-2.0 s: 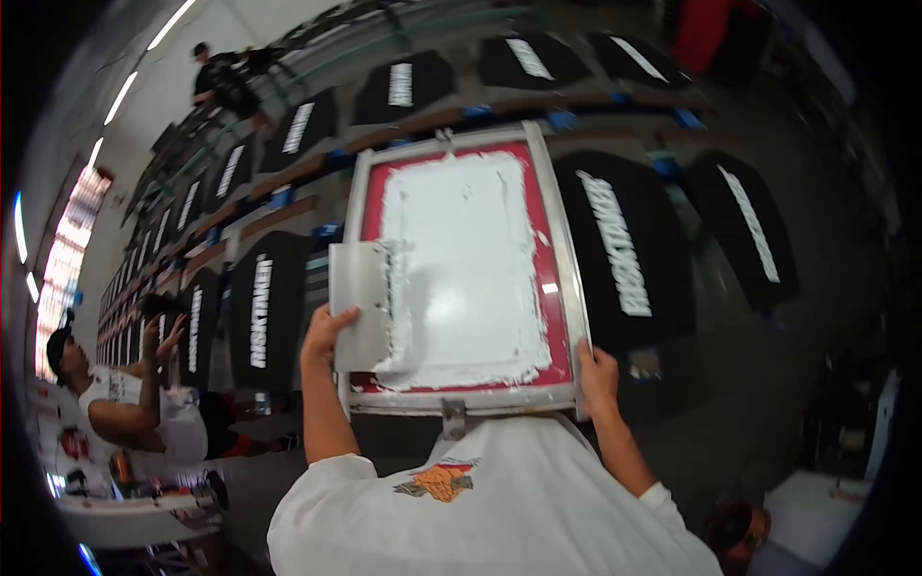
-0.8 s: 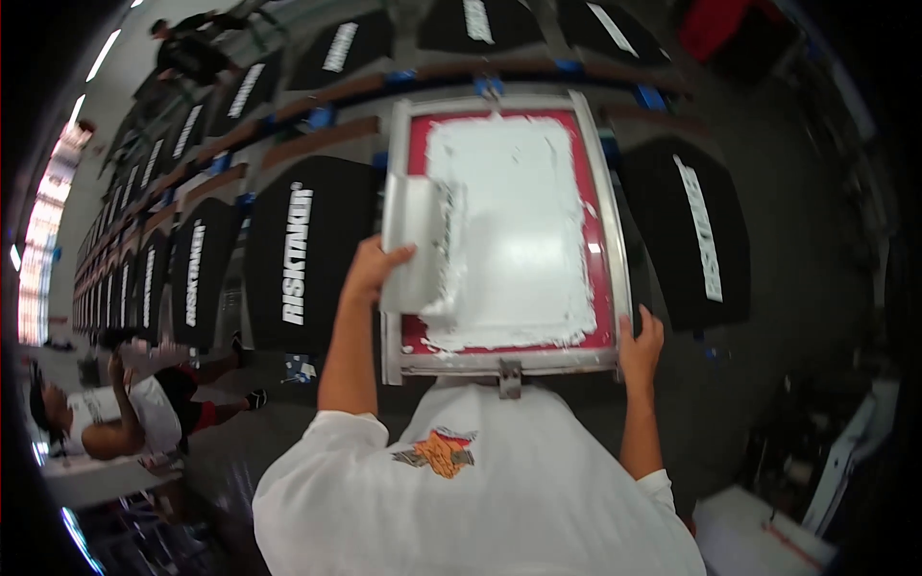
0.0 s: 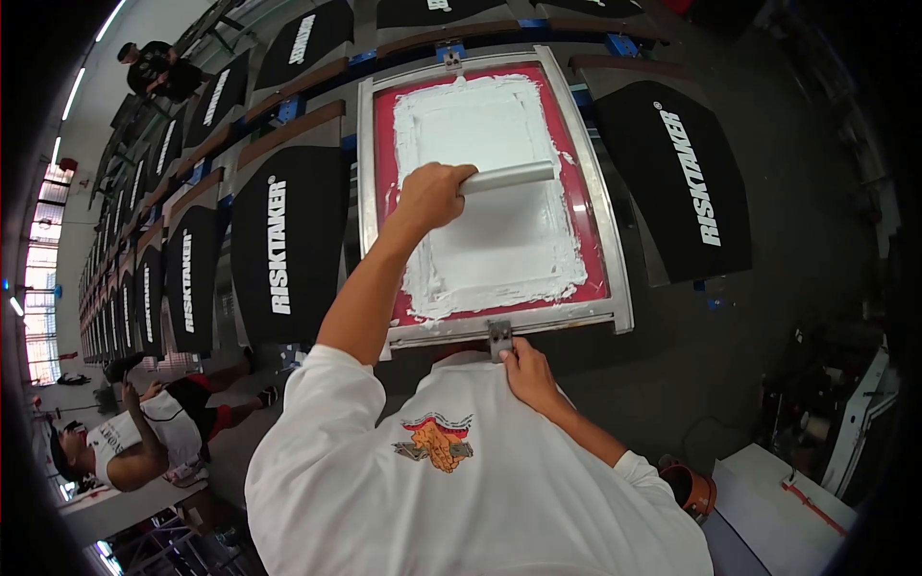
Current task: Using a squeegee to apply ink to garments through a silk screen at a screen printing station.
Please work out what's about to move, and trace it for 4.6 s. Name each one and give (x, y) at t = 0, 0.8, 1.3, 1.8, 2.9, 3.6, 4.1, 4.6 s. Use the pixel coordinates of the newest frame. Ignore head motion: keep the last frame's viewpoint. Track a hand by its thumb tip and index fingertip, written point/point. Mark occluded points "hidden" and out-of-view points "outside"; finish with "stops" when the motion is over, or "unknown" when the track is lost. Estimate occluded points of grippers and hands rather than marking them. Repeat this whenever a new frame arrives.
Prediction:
metal squeegee: (483, 183) (484, 287) (486, 297) (474, 223) (472, 189) (455, 63) (459, 126) (487, 280)
left hand: (454, 191)/(472, 173) (448, 300)/(470, 279) (427, 298)/(431, 294) (415, 229)/(420, 220) (420, 211)/(425, 191) (441, 78)/(439, 56) (446, 139)/(449, 117) (475, 290)/(471, 269)
right hand: (503, 353)/(512, 350) (518, 341)/(525, 323) (538, 276)/(538, 279) (541, 224)/(531, 209) (529, 177)/(518, 171) (531, 329)/(531, 339) (497, 355)/(503, 353) (492, 342)/(499, 337)

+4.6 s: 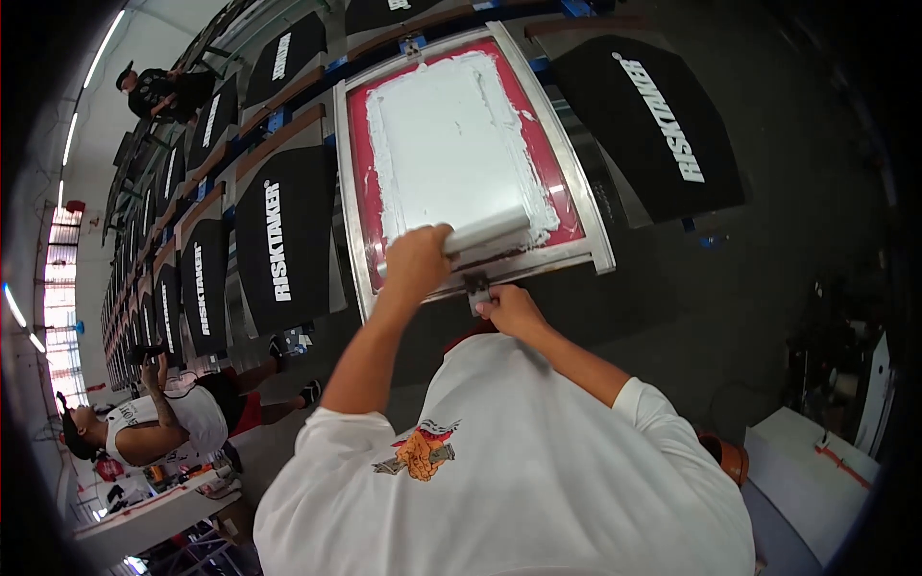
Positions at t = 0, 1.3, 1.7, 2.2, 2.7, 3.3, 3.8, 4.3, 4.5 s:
silk screen with metal frame and red border: (458, 161) (621, 139) (614, 131) (632, 133) (631, 130) (635, 120) stops
metal squeegee: (461, 242) (562, 133) (573, 141) (608, 32) (666, 127) (688, 187) (614, 69) (683, 190) (610, 67)
left hand: (450, 253)/(444, 233) (561, 130)/(549, 138) (576, 137)/(564, 143) (597, 47)/(593, 35) (645, 134)/(651, 121) (656, 199)/(660, 188) (577, 76)/(578, 71) (641, 199)/(646, 184) (573, 74)/(572, 64)
right hand: (477, 306)/(486, 302) (736, 180)/(729, 199) (730, 167)/(725, 183) (694, 269)/(691, 274) (685, 249)/(684, 252) (707, 182)/(705, 168) (647, 71)/(640, 67) (714, 187)/(704, 175) (648, 69)/(636, 59)

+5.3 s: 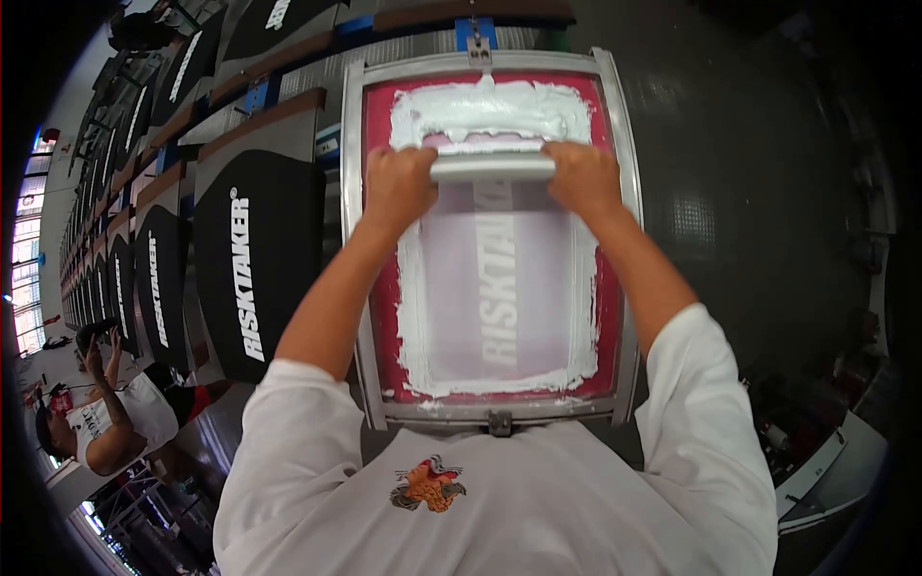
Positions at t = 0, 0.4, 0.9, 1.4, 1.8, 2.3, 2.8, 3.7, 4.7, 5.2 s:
silk screen with metal frame and red border: (493, 238) (493, 238) (498, 229) (502, 237) (503, 241) (503, 235) (501, 246) (503, 243) (498, 218) (498, 218)
metal squeegee: (490, 167) (507, 94) (395, 127) (344, 260) (449, 83) (495, 77) (496, 207) (494, 109) (383, 261) (401, 288)
left hand: (423, 178)/(429, 165) (486, 104)/(487, 80) (398, 133)/(383, 116) (345, 267)/(325, 243) (425, 108)/(418, 66) (471, 82)/(486, 54) (470, 210)/(489, 191) (471, 116)/(487, 105) (350, 280)/(335, 271) (633, 304)/(624, 278)
right hand: (558, 165)/(547, 157) (559, 178)/(572, 141) (492, 426)/(489, 417) (494, 412)/(497, 410) (497, 420)/(501, 418) (499, 430)/(503, 431) (495, 422)/(498, 419) (496, 427)/(501, 425) (547, 452)/(544, 435) (775, 520)/(774, 521)

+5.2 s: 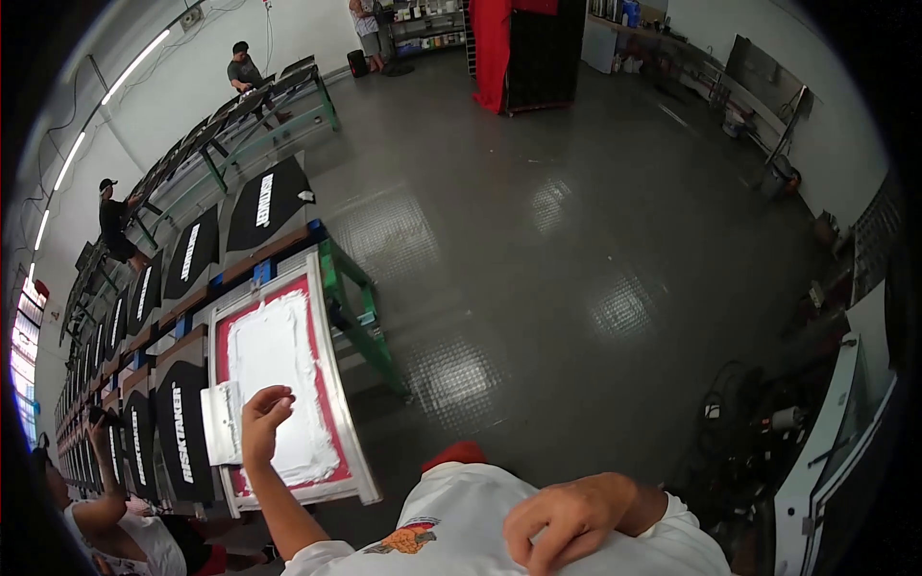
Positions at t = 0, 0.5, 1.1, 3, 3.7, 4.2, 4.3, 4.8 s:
left hand: (286, 401)/(285, 389) (398, 241)/(393, 241) (406, 237)/(401, 242) (384, 93)/(383, 97) (452, 111)/(452, 114) (402, 75)/(398, 80) (411, 79)/(407, 84) (446, 88)/(444, 94)
right hand: (549, 573)/(540, 574) (567, 120)/(566, 114) (597, 206)/(607, 210) (472, 12)/(474, 11) (494, 18)/(502, 22) (461, 1)/(461, 3) (455, 3)/(454, 5) (399, 41)/(390, 36)

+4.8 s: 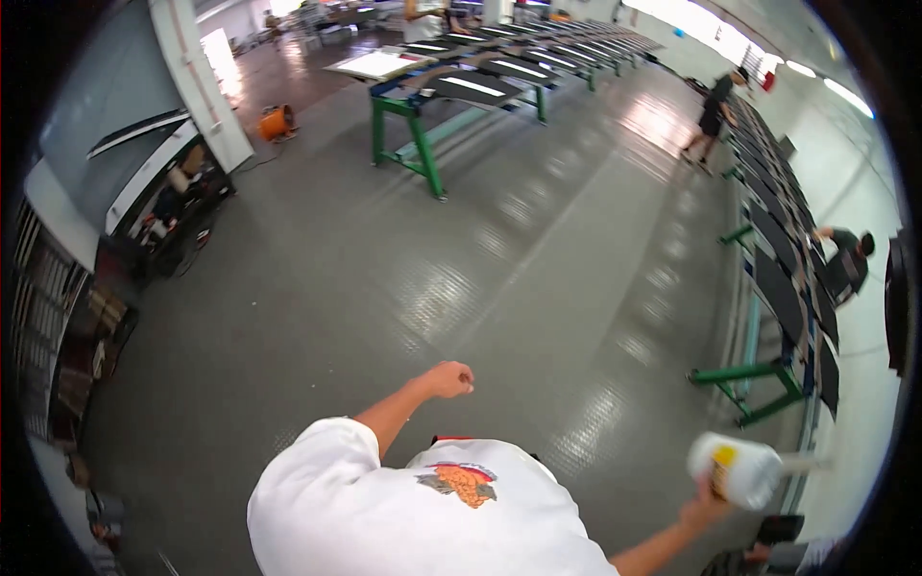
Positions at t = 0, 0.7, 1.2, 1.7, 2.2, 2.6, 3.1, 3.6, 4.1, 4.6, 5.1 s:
white ink tub with yellow label: (736, 471) (396, 227) (353, 176) (338, 119) (305, 80) (290, 71) (299, 63) (312, 49) (332, 42) (357, 47) (381, 59)
long white spatula: (800, 464) (365, 176) (317, 174) (312, 98) (281, 62) (269, 61) (281, 55) (295, 38) (316, 38) (344, 47) (376, 42)
left hand: (471, 391)/(469, 380) (402, 267)/(387, 242) (296, 139)/(288, 126) (302, 104)/(300, 103) (270, 69)/(274, 66) (259, 70)/(260, 68) (274, 59)/(274, 59) (288, 43)/(291, 40) (312, 39)/(311, 40) (342, 45)/(344, 48) (374, 37)/(376, 42)
right hand: (706, 473)/(739, 462) (402, 253)/(395, 213) (364, 193)/(356, 163) (344, 132)/(344, 104) (309, 87)/(308, 68) (292, 78)/(293, 61) (304, 66)/(302, 52) (315, 52)/(317, 38) (334, 48)/(337, 32) (355, 54)/(361, 39) (372, 64)/(381, 59)

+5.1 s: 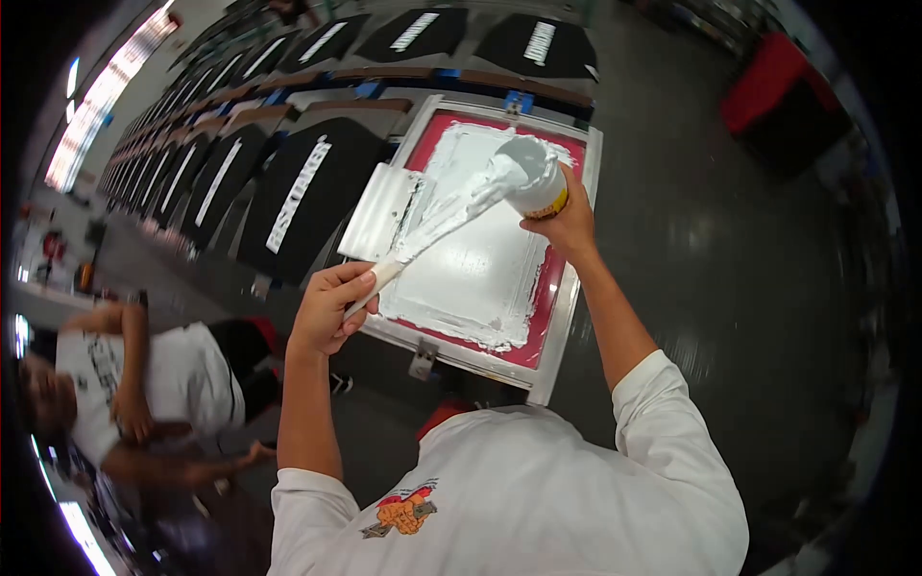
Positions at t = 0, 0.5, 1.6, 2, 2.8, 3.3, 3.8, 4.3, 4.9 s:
white ink tub with yellow label: (532, 177) (613, 222) (694, 304) (684, 298) (655, 251) (739, 250) (785, 274) (798, 206) (783, 114)
long white spatula: (432, 230) (456, 122) (494, 183) (466, 179) (613, 210) (756, 230) (781, 250) (792, 185) (784, 98)
left hand: (371, 275)/(386, 271) (408, 137)/(412, 132) (471, 211)/(477, 199) (459, 212)/(457, 199) (566, 186)/(558, 191) (761, 216)/(742, 201) (749, 160)/(741, 156) (660, 169)/(659, 166) (689, 94)/(685, 94)
right hand: (523, 226)/(552, 164) (574, 257)/(627, 222) (653, 339)/(695, 298) (643, 334)/(683, 290) (652, 293)/(675, 240) (732, 275)/(755, 242) (775, 278)/(790, 274) (792, 210)/(802, 207) (777, 114)/(784, 116)

